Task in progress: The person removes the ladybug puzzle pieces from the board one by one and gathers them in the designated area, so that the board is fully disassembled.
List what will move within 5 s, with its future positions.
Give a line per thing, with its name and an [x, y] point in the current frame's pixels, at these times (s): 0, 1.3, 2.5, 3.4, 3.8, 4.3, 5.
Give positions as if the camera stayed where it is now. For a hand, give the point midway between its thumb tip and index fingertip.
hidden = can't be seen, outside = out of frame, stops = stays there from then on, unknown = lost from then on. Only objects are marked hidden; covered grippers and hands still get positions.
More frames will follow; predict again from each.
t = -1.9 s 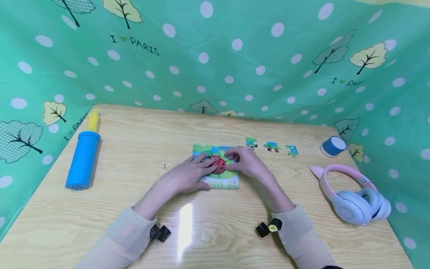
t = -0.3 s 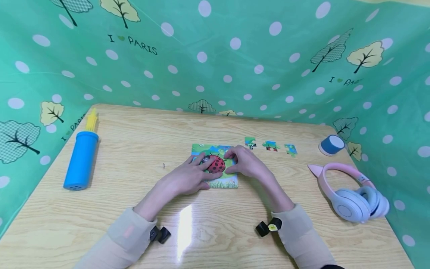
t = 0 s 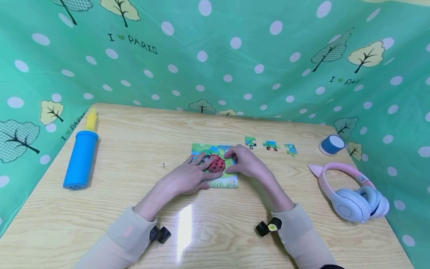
green and red puzzle piece: [228, 164] [228, 163] [232, 156] [290, 155] [294, 161] stops
right hand: [222, 166] [224, 162] [231, 152] [289, 150] [295, 155] [296, 160] [296, 162]

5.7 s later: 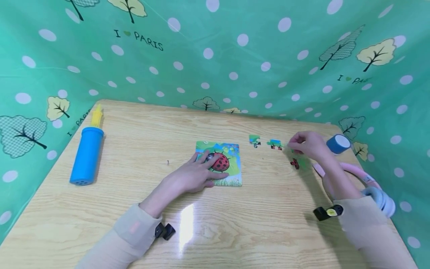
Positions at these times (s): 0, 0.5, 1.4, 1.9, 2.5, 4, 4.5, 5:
right hand: [288, 146] [246, 136] [221, 149] [221, 150] [220, 151] [216, 158] stops

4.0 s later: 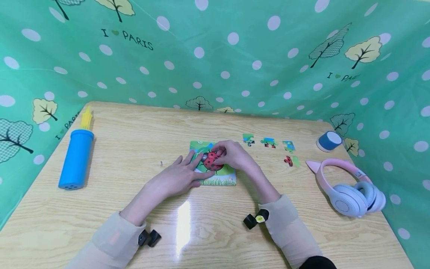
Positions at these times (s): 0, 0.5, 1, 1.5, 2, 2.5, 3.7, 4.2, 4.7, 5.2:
red black-spotted puzzle piece: [212, 160] [212, 159] [212, 159] [214, 156] [233, 151] [265, 152] [272, 157] stops
right hand: [210, 158] [209, 158] [209, 155] [211, 148] [230, 144] [263, 145] [270, 153] [270, 153] [269, 149] [246, 136]

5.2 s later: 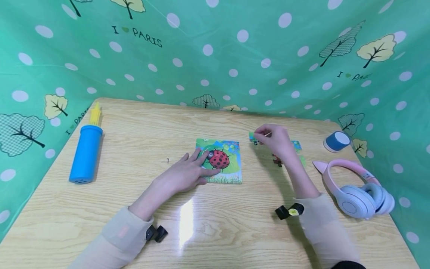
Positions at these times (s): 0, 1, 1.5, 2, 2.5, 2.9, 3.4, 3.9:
right hand: [253, 135] [209, 149] [208, 153] [207, 155] stops

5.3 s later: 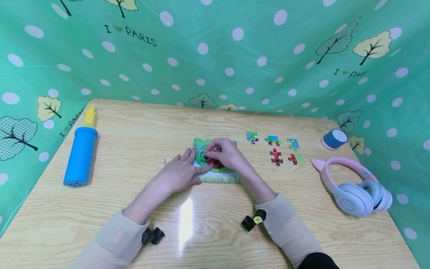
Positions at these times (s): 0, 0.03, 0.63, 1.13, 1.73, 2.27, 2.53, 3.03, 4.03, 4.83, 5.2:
green puzzle piece with ladybug head: [203, 157] [203, 157] [203, 157] [203, 157] [203, 157] [203, 157] [203, 157] [204, 154] [247, 145] [253, 152] [253, 152]
right hand: [203, 154] [203, 154] [203, 154] [203, 154] [203, 154] [203, 155] [203, 155] [204, 151] [247, 141] [253, 147] [254, 148]

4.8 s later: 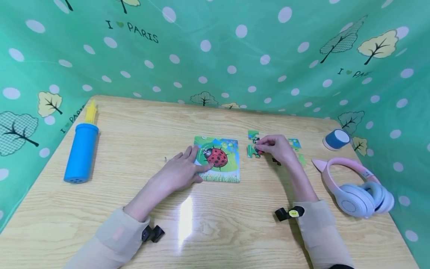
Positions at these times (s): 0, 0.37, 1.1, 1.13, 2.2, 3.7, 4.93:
right hand: [255, 146] [255, 147] [255, 149] [255, 149] [253, 142] [225, 166] [225, 169]

